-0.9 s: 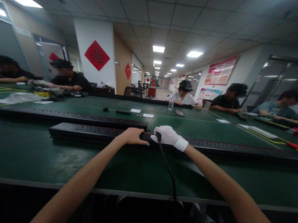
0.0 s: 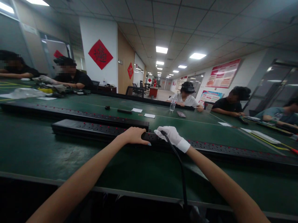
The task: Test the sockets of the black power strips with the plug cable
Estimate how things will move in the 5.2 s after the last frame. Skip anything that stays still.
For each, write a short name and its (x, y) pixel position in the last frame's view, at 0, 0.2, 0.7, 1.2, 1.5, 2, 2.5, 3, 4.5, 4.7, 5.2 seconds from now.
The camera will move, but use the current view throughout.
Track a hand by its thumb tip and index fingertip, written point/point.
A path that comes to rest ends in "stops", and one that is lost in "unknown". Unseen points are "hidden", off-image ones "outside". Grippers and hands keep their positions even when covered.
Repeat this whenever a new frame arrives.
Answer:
black plug with cable: (163, 133) (164, 133) (174, 124) (159, 129) (152, 128) (152, 129) (151, 131) (151, 136) stops
left hand: (150, 144)/(145, 135) (150, 144)/(145, 135) (149, 145)/(146, 134) (142, 147)/(141, 135) stops
right hand: (157, 131)/(159, 134) (157, 131)/(159, 133) (168, 122)/(163, 126) (155, 125)/(156, 130) (148, 126)/(153, 129) (149, 128)/(151, 131) (149, 129)/(151, 131) (147, 132)/(152, 133) (147, 133)/(152, 133) (147, 133)/(152, 133) (147, 136)/(151, 132)

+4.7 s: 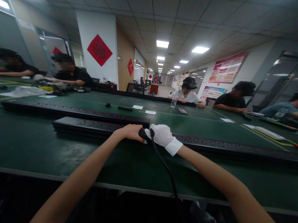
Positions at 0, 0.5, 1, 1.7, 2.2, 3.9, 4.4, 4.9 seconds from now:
black plug with cable: (152, 133) (152, 132) (152, 132) (152, 131) (152, 132) (144, 122) (142, 126) (143, 131)
left hand: (145, 142)/(142, 132) (145, 142)/(143, 131) (146, 142)/(147, 124) (146, 142)/(149, 124) (146, 142)/(149, 124) (140, 142)/(143, 127) (140, 142)/(141, 130) (139, 142)/(143, 127)
right hand: (148, 129)/(153, 129) (147, 133)/(152, 128) (146, 133)/(151, 128) (147, 132)/(151, 127) (148, 130)/(151, 127) (140, 123)/(147, 125) (138, 123)/(146, 126) (139, 131)/(142, 127)

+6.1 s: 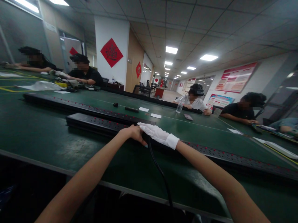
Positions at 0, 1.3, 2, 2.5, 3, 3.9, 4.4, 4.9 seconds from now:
black plug with cable: (147, 136) (171, 139) stops
long black power strip: (163, 142) (163, 143) (185, 149) (187, 148) (186, 146) (186, 148) stops
left hand: (146, 145)/(149, 132) (149, 146)/(148, 133) (170, 152)/(166, 136) (157, 145)/(157, 133) stops
right hand: (143, 129)/(138, 124) (211, 151)/(211, 149) (233, 152)/(231, 151) (202, 146)/(200, 148) (169, 142)/(167, 134) (165, 138)/(168, 136) stops

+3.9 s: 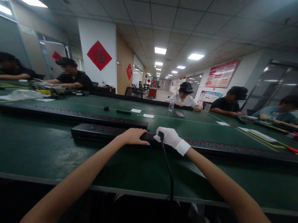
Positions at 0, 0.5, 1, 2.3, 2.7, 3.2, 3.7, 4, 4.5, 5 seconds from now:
black plug with cable: (161, 135) (161, 135) (161, 136) (162, 136) (162, 136) (167, 129) (158, 129) (154, 130) (152, 135) (152, 136)
right hand: (156, 136)/(159, 134) (156, 136)/(159, 134) (155, 136)/(158, 134) (157, 139)/(158, 136) (156, 140)/(157, 136) (161, 127)/(161, 130) (155, 127)/(154, 128) (150, 129)/(150, 130) (148, 133)/(148, 131) (150, 134)/(152, 133)

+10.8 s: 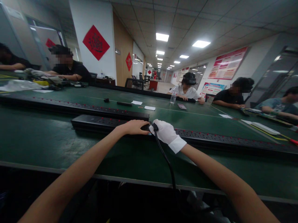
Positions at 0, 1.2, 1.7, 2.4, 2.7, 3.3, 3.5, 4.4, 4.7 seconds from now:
black plug with cable: (155, 127) (155, 128) (151, 119) (147, 123) (144, 124) (145, 124) stops
left hand: (150, 133)/(151, 123) (145, 130)/(145, 123) (144, 130)/(145, 123) (145, 130)/(143, 125) (144, 130)/(140, 126) (144, 130)/(142, 125) (144, 130)/(143, 125) stops
right hand: (152, 126)/(155, 125) (151, 125)/(157, 124) (147, 118)/(149, 120) (143, 120)/(146, 119) (141, 121)/(142, 119) (142, 121)/(145, 120) (142, 123)/(145, 123) stops

